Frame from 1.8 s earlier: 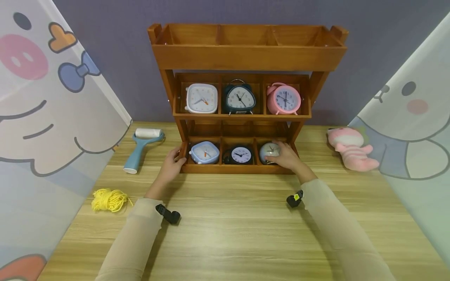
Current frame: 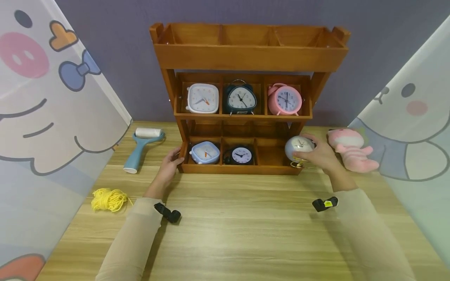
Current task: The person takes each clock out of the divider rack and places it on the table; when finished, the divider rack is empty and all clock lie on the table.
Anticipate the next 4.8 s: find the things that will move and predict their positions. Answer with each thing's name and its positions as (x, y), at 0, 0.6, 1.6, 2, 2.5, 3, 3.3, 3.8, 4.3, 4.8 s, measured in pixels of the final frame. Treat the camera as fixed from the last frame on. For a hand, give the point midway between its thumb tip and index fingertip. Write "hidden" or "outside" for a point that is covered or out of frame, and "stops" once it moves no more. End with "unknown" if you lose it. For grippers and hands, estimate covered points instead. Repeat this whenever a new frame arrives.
round silver-gray alarm clock: (299, 149) (314, 150) (308, 147) stops
right hand: (301, 144) (316, 144) (310, 140) (310, 140) (310, 141) (317, 137) (311, 141) (278, 147) (252, 150) (241, 153)

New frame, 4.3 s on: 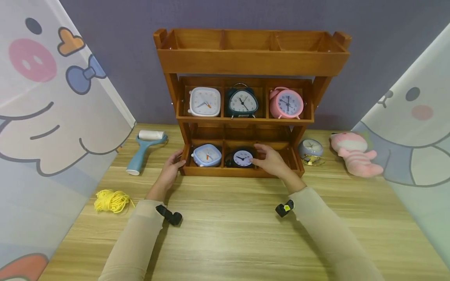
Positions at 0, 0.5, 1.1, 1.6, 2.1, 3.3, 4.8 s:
round black alarm clock: (242, 158) (242, 158) (241, 158) (242, 157) (244, 153) (300, 161) (326, 180)
right hand: (254, 153) (242, 156) (240, 157) (240, 157) (243, 152) (302, 158) (328, 179)

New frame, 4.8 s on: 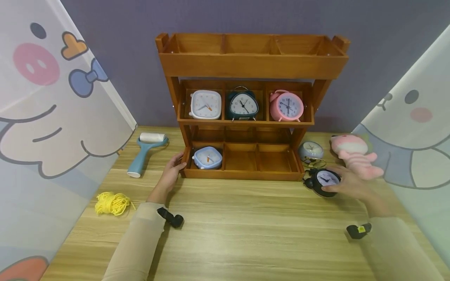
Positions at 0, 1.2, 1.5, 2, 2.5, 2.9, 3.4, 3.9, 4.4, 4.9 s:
right hand: (329, 181) (307, 167) (283, 161) (252, 159) (219, 155) (206, 154) (201, 156) (201, 156) (201, 157) (201, 154)

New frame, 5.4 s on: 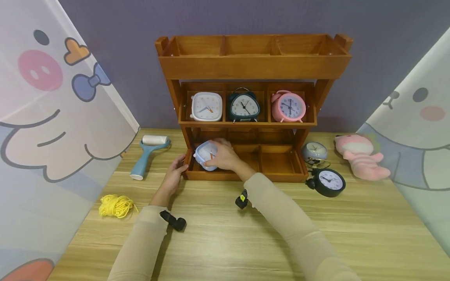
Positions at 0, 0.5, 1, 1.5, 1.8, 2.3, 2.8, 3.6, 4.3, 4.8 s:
light blue square alarm clock: (207, 155) (224, 162) (252, 171) (287, 183) (305, 192) (309, 196) stops
right hand: (204, 153) (221, 160) (251, 170) (287, 184) (305, 194) (311, 198) (311, 197) (312, 192) (305, 145) (295, 115)

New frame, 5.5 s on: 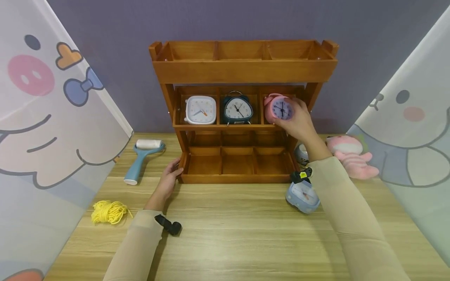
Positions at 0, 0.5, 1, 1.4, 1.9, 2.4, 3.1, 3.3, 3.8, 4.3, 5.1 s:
pink twin-bell alarm clock: (280, 109) (281, 109) (287, 107) (291, 112) (292, 136) (287, 161) (274, 191) (272, 194) (270, 197) stops
right hand: (282, 108) (282, 108) (289, 104) (294, 108) (295, 135) (288, 163) (273, 193) (270, 197) (268, 200) (270, 202) (271, 204)

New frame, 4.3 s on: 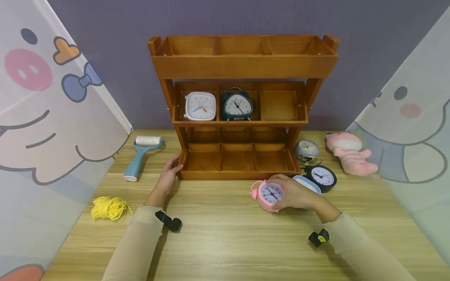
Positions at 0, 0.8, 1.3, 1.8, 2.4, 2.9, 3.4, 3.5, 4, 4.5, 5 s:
dark green triangular alarm clock: (238, 105) (238, 105) (238, 105) (238, 105) (237, 106) (236, 106) (236, 106) (236, 106) (238, 104) (240, 106) (242, 128)
right hand: (269, 199) (270, 201) (260, 179) (244, 136) (232, 111) (231, 105) (231, 104) (231, 104) (234, 101) (236, 104) (238, 128)

